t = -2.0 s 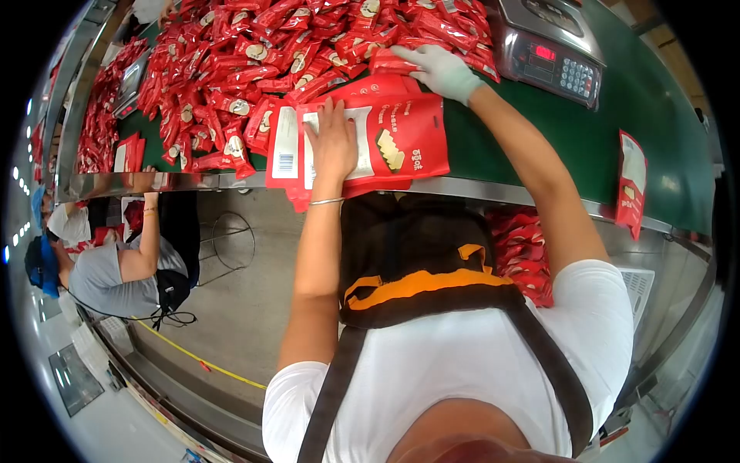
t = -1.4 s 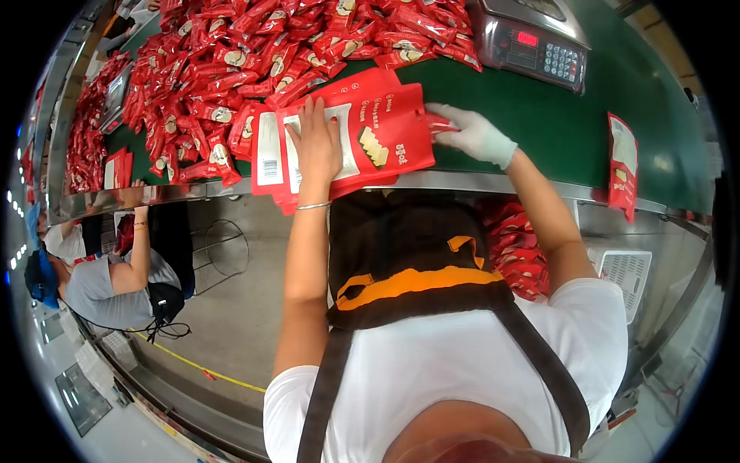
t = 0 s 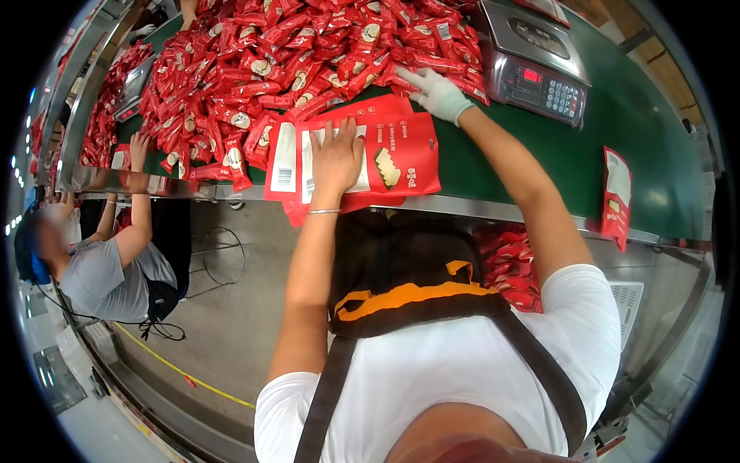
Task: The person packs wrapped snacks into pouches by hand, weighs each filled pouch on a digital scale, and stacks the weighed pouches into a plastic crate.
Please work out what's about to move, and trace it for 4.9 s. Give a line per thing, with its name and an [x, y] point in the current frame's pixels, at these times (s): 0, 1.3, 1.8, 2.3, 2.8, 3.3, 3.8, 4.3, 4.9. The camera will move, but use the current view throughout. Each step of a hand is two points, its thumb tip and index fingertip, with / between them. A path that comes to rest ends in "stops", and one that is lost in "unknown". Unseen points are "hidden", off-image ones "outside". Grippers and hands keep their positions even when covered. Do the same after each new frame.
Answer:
left hand: [360, 137]/[349, 117] [357, 137]/[348, 111] [358, 140]/[346, 111] [359, 146]/[354, 119] [335, 150]/[322, 135] [339, 150]/[326, 133] [343, 158]/[329, 136] [358, 159]/[339, 128] [359, 161]/[357, 135]
right hand: [413, 93]/[398, 67] [410, 154]/[403, 146] [389, 149]/[380, 140] [390, 135]/[384, 121] [387, 153]/[379, 139] [381, 151]/[369, 140] [382, 159]/[370, 146] [381, 157]/[368, 144] [418, 93]/[413, 79]

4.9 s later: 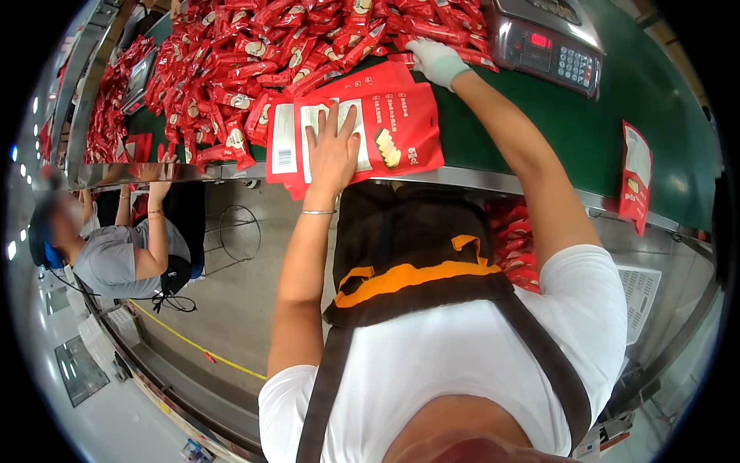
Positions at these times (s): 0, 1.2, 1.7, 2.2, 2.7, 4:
red stand-up pouch: [369, 134] [358, 129] [351, 123] [304, 116] [373, 171] outside
left hand: [356, 134]/[352, 107] [432, 103]/[427, 104] [423, 82]/[418, 85] [185, 135]/[181, 124] [365, 176]/[320, 136] [416, 146]/[404, 116]
right hand: [418, 61]/[412, 47] [413, 139]/[403, 127] [385, 118]/[375, 105] [377, 130]/[361, 54] [406, 179]/[397, 139] outside

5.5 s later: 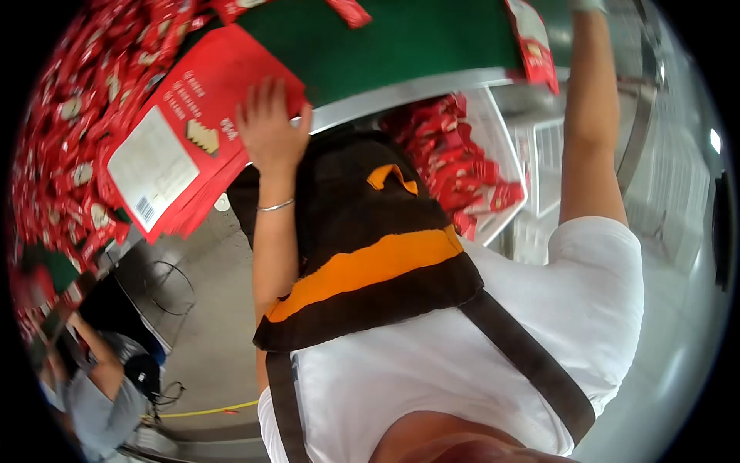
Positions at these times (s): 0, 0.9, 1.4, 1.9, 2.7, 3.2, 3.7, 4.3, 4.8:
red stand-up pouch: [533, 44] [533, 44] [533, 44] [533, 44] [533, 44] [533, 44] [533, 44] [536, 46] [565, 51]
red wrapped snack: [349, 12] [349, 12] [349, 12] outside outside stops
red wrapped snack: outside outside outside outside [254, 13] outside [337, 28] [349, 37] [349, 37]

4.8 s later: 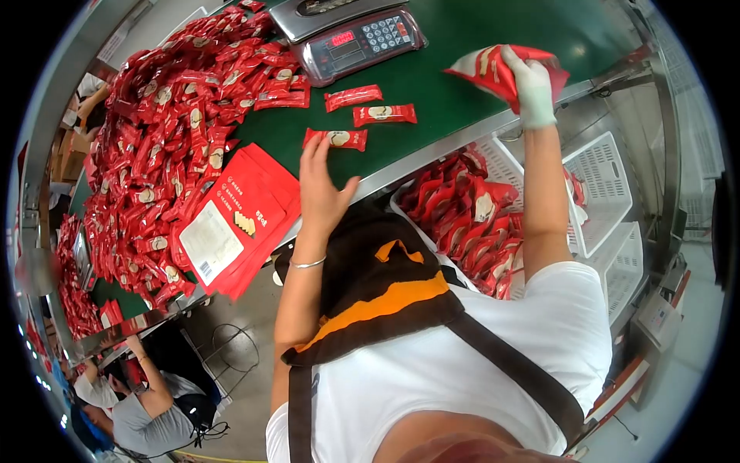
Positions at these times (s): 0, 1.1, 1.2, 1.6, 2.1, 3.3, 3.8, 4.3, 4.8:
red stand-up pouch: [509, 73] [315, 262] [304, 265] [281, 278] [296, 257] [302, 255] [287, 253] [296, 230] outside
red wrapped snack: hidden hidden hidden [293, 162] [312, 11] [309, 17] hidden hidden hidden
left hand: [357, 175]/[330, 136] [300, 304]/[277, 281] [294, 304]/[270, 284] [280, 316]/[257, 297] [289, 299]/[267, 280] [290, 292]/[267, 274] [288, 278]/[262, 262] [301, 272]/[275, 248] [249, 241]/[244, 231]
right hand: [507, 49]/[497, 54] [316, 283]/[292, 275] [312, 252]/[298, 242] [297, 168]/[296, 141] [322, 23]/[324, 14] [311, 14]/[318, 6] [302, 234]/[290, 239] [300, 251]/[251, 180] outside

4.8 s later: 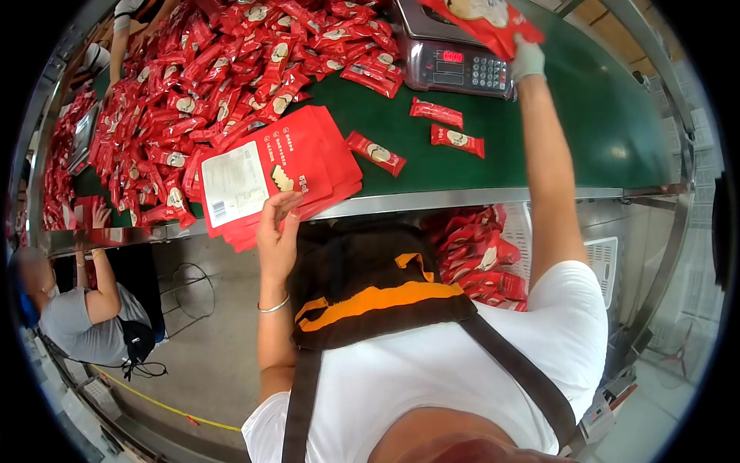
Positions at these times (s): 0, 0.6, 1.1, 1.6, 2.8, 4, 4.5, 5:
red stand-up pouch: [486, 20] [499, 47] [499, 47] hidden hidden hidden hidden hidden
red stand-up pouch: [269, 169] [269, 169] [269, 169] [269, 169] [270, 173] [261, 173] [260, 176] [253, 175]
red wrapped snack: [376, 153] [376, 153] [376, 153] [376, 153] [370, 146] [333, 143] [332, 157] [324, 172]
red wrapped snack: [458, 140] [458, 140] [458, 140] [458, 140] [458, 140] [344, 140] [339, 156] [333, 169]
left hand: [295, 206]/[294, 193] [316, 180]/[301, 162] [318, 181]/[305, 164] unknown
right hand: [507, 48]/[506, 40] [539, 143]/[522, 139] [544, 128]/[520, 128] unknown

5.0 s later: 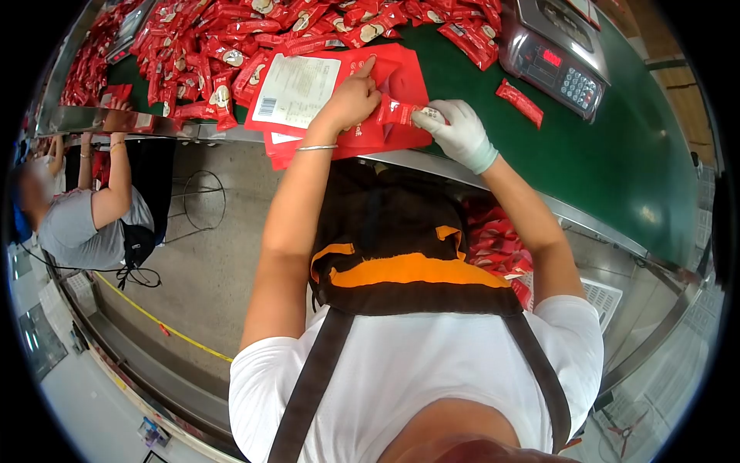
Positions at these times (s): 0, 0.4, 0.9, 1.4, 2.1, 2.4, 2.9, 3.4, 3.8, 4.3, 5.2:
red stand-up pouch: [324, 93] [333, 101] [345, 74] [351, 89] [362, 103] [361, 101] [363, 103] [363, 103] [363, 103] [356, 101] [363, 109]
red wrapped snack: [519, 102] [519, 102] [519, 102] [519, 102] [519, 102] [519, 102] [510, 99] [464, 44] [458, 119] hidden hidden
red wrapped snack: hidden hidden hidden hidden [467, 45] [467, 45] [467, 45] [459, 35] [456, 112] hidden hidden
red wrapped snack: hidden hidden hidden hidden hidden hidden hidden hidden [477, 51] [477, 51] [455, 70]
red wrapped snack: hidden hidden hidden hidden hidden hidden hidden hidden [472, 34] [472, 34] [466, 53]
left hand: [378, 92]/[370, 98] [397, 99]/[394, 104] [390, 97]/[388, 96] [422, 101]/[413, 102] [369, 61]/[366, 60] [353, 75]/[346, 48] [360, 80]/[353, 54] [360, 79]/[351, 55] [361, 78]/[349, 55] [370, 81]/[361, 48] [367, 83]/[363, 56]
right hand: [434, 121]/[414, 112] [418, 118]/[405, 103] [417, 98]/[406, 95] [398, 121]/[386, 106] [381, 110]/[370, 97] [380, 110]/[369, 102] [511, 107]/[517, 85] [467, 55]/[467, 32] [476, 139]/[473, 107] [388, 116]/[378, 105] [466, 59]/[462, 48]

